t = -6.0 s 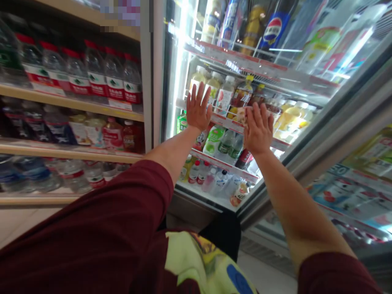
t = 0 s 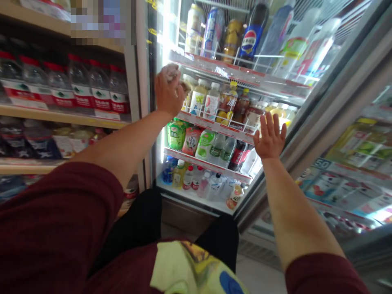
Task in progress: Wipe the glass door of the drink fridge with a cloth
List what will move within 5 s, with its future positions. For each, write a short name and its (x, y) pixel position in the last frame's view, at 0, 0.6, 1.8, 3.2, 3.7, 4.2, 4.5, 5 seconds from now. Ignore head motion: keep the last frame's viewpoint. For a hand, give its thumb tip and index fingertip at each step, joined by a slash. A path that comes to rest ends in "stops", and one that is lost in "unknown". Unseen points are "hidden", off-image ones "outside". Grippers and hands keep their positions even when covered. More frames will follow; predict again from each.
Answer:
beige patterned cloth: (172, 78) (191, 93) (191, 87) (186, 101) (181, 94) (187, 102) (195, 114) (206, 123)
left hand: (182, 83)/(178, 73) (198, 105)/(202, 88) (191, 97)/(195, 81) (186, 109)/(191, 97) (181, 103)/(183, 89) (192, 114)/(200, 105) (198, 121)/(208, 114) (209, 133)/(221, 129)

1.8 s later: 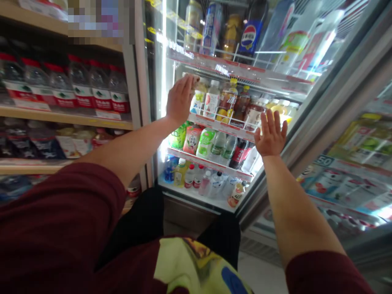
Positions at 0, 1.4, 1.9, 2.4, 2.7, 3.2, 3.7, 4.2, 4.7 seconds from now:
beige patterned cloth: (190, 85) (186, 100) (181, 92) (186, 100) (194, 112) (206, 121) (206, 107) (219, 111) (227, 112)
left hand: (190, 96)/(194, 79) (185, 108)/(191, 96) (180, 101)/(182, 87) (192, 112)/(200, 103) (198, 119)/(208, 113) (209, 131)/(221, 127) (209, 115)/(222, 111) (222, 120)/(233, 119) (231, 122)/(241, 121)

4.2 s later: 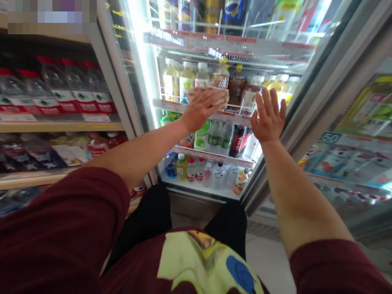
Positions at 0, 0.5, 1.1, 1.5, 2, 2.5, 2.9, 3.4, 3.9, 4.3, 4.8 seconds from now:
beige patterned cloth: (209, 97) (218, 97) (219, 65) (206, 65) (187, 78) (174, 71) (171, 88) (164, 87) (153, 84) (144, 88) (144, 98)
left hand: (214, 107)/(225, 104) (223, 108)/(235, 106) (226, 81)/(240, 72) (213, 79)/(226, 70) (195, 90)/(206, 84) (182, 84)/(190, 75) (178, 98)/(190, 91) (173, 95)/(182, 87) (162, 93)/(165, 83) (153, 97)/(150, 82) (153, 106)/(149, 91)

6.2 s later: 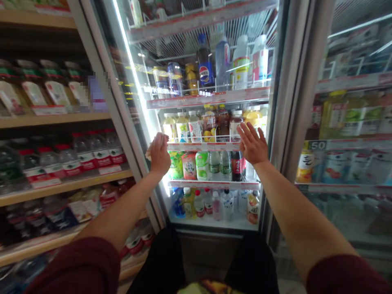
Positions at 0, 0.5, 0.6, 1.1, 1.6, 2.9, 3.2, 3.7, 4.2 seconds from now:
beige patterned cloth: (156, 145) (164, 140) (163, 132) (175, 128) (187, 123) (229, 141) (233, 150) (223, 132) (214, 153)
left hand: (169, 148)/(167, 134) (177, 144)/(177, 129) (176, 137)/(176, 122) (184, 134)/(188, 119) (195, 129)/(200, 112) (210, 138)/(214, 123) (200, 142)/(202, 127) (202, 140)/(204, 126) (201, 141)/(205, 127)
right hand: (241, 140)/(236, 127) (241, 140)/(235, 127) (241, 140)/(235, 127) (241, 140)/(236, 127) (241, 140)/(236, 127) (236, 143)/(235, 130) (240, 152)/(239, 139) (237, 135)/(231, 122) (222, 159)/(217, 144)

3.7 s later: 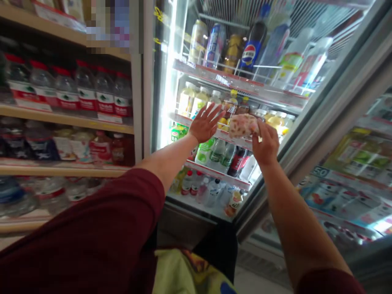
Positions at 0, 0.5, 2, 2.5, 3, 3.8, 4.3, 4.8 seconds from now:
beige patterned cloth: (243, 126) (225, 143) (241, 148) (238, 151) (232, 157) (238, 147) (233, 148) (230, 155)
right hand: (256, 134)/(256, 119) (230, 151)/(232, 135) (247, 155)/(245, 142) (244, 156)/(242, 143) (239, 160)/(235, 148) (244, 154)/(244, 139) (241, 151)/(237, 138) (238, 156)/(233, 144)

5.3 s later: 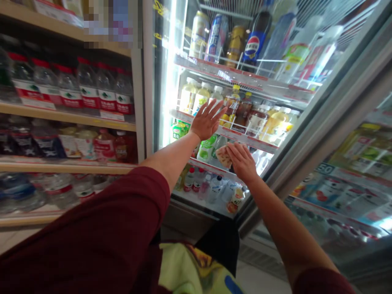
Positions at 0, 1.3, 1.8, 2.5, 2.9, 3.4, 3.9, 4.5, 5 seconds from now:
beige patterned cloth: (226, 155) (247, 157) (250, 162) (250, 155) (223, 159) (234, 134) (219, 120) (223, 128) (210, 97)
left hand: (217, 121)/(226, 108) (217, 121)/(226, 108) (217, 122)/(226, 108) (217, 122)/(226, 108) (217, 122)/(227, 109) (201, 124)/(204, 110) (201, 124)/(205, 110) (212, 137)/(225, 134) (204, 115)/(218, 101)
right hand: (233, 156)/(226, 146) (253, 164)/(254, 151) (255, 169)/(258, 156) (255, 162)/(260, 149) (230, 164)/(226, 152) (238, 144)/(242, 128) (225, 128)/(224, 112) (248, 124)/(255, 105) (253, 125)/(259, 107)

